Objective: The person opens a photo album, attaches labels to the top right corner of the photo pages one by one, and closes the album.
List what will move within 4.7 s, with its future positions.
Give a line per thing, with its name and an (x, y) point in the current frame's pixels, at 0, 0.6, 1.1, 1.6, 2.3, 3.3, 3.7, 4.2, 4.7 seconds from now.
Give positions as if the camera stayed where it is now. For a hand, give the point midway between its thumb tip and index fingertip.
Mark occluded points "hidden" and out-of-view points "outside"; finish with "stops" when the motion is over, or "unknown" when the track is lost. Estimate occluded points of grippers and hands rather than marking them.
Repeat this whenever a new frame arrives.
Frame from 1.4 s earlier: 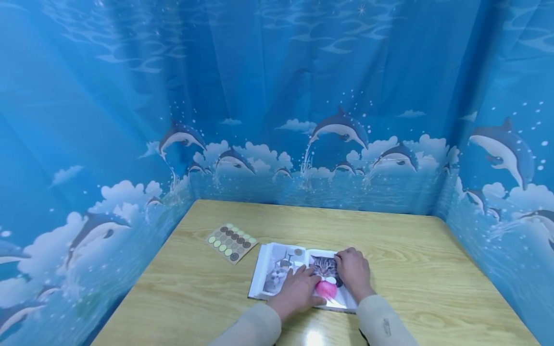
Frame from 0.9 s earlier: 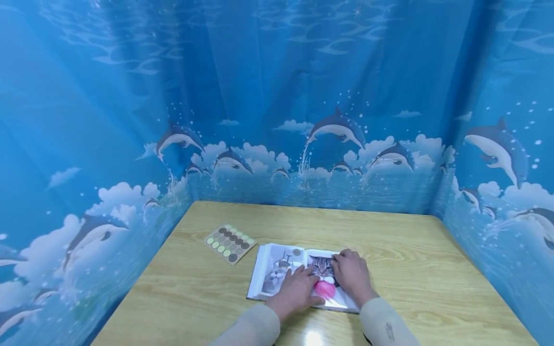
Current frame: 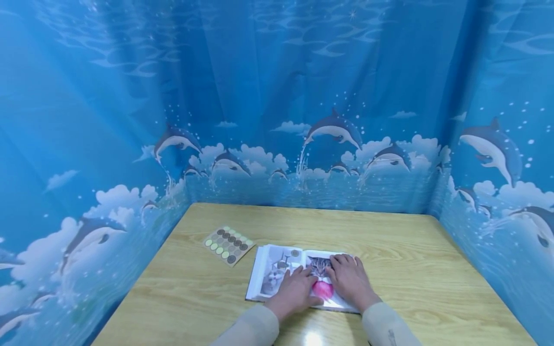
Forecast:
right hand: (328, 263) (328, 262) (327, 263) (324, 264) (330, 265) (328, 264) (338, 265) (349, 265) (346, 274)

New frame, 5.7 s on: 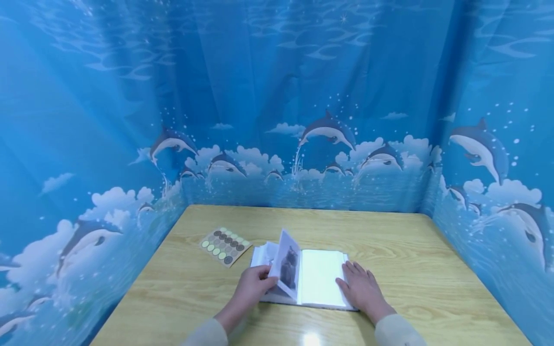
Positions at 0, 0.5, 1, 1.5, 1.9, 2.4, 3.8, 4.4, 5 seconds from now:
sheet of round stickers: (225, 246) (225, 246) (225, 246) (225, 246) (227, 245) (227, 245) (241, 224) (282, 235) (293, 230)
round brown sticker: (228, 260) (228, 260) (228, 260) (228, 260) (228, 260) (227, 261) (257, 242) (296, 257) (305, 253)
left hand: (277, 276) (261, 288) (244, 284) (216, 248) (211, 237) (209, 240) (224, 224) (264, 232) (281, 237)

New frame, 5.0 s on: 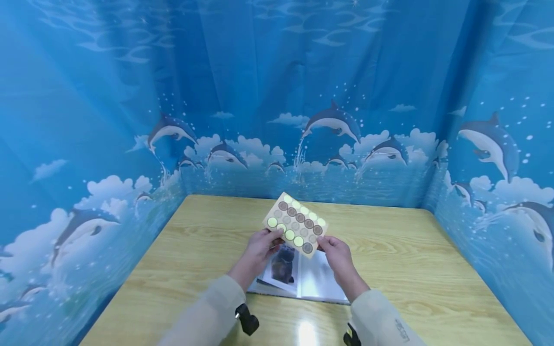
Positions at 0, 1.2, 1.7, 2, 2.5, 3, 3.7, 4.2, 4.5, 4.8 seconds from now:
sheet of round stickers: (295, 225) (286, 223) (283, 225) (287, 226) (263, 228) (228, 232) (224, 239) stops
left hand: (283, 231) (298, 244) (298, 245) (295, 245) (269, 239) (235, 239) (236, 234) (282, 269) (280, 274) (279, 274)
right hand: (317, 239) (300, 247) (302, 249) (305, 248) (315, 245) (319, 247) (316, 248) (315, 247) (312, 244) (305, 241)

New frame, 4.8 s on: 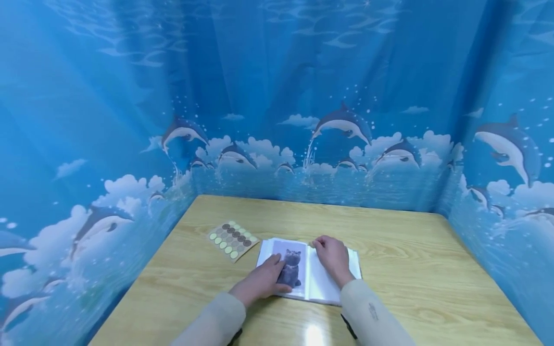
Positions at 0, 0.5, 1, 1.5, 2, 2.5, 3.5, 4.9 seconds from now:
round brown sticker: (312, 244) (307, 242) (304, 244) (303, 248) hidden hidden hidden (301, 248)
right hand: (313, 243) (309, 241) (304, 245) (300, 249) (299, 252) (296, 258) (294, 259) (341, 263)

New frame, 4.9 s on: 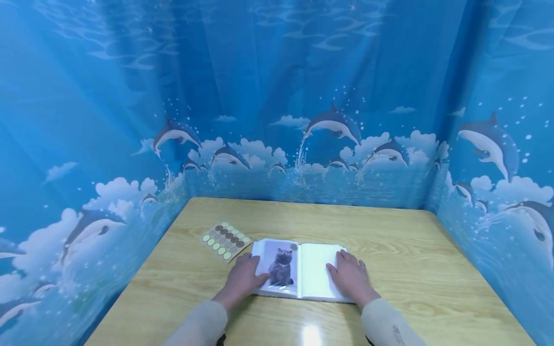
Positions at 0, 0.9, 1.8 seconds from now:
left hand: (263, 267) (251, 259) (260, 251)
right hand: (334, 260) (342, 270) (341, 269)

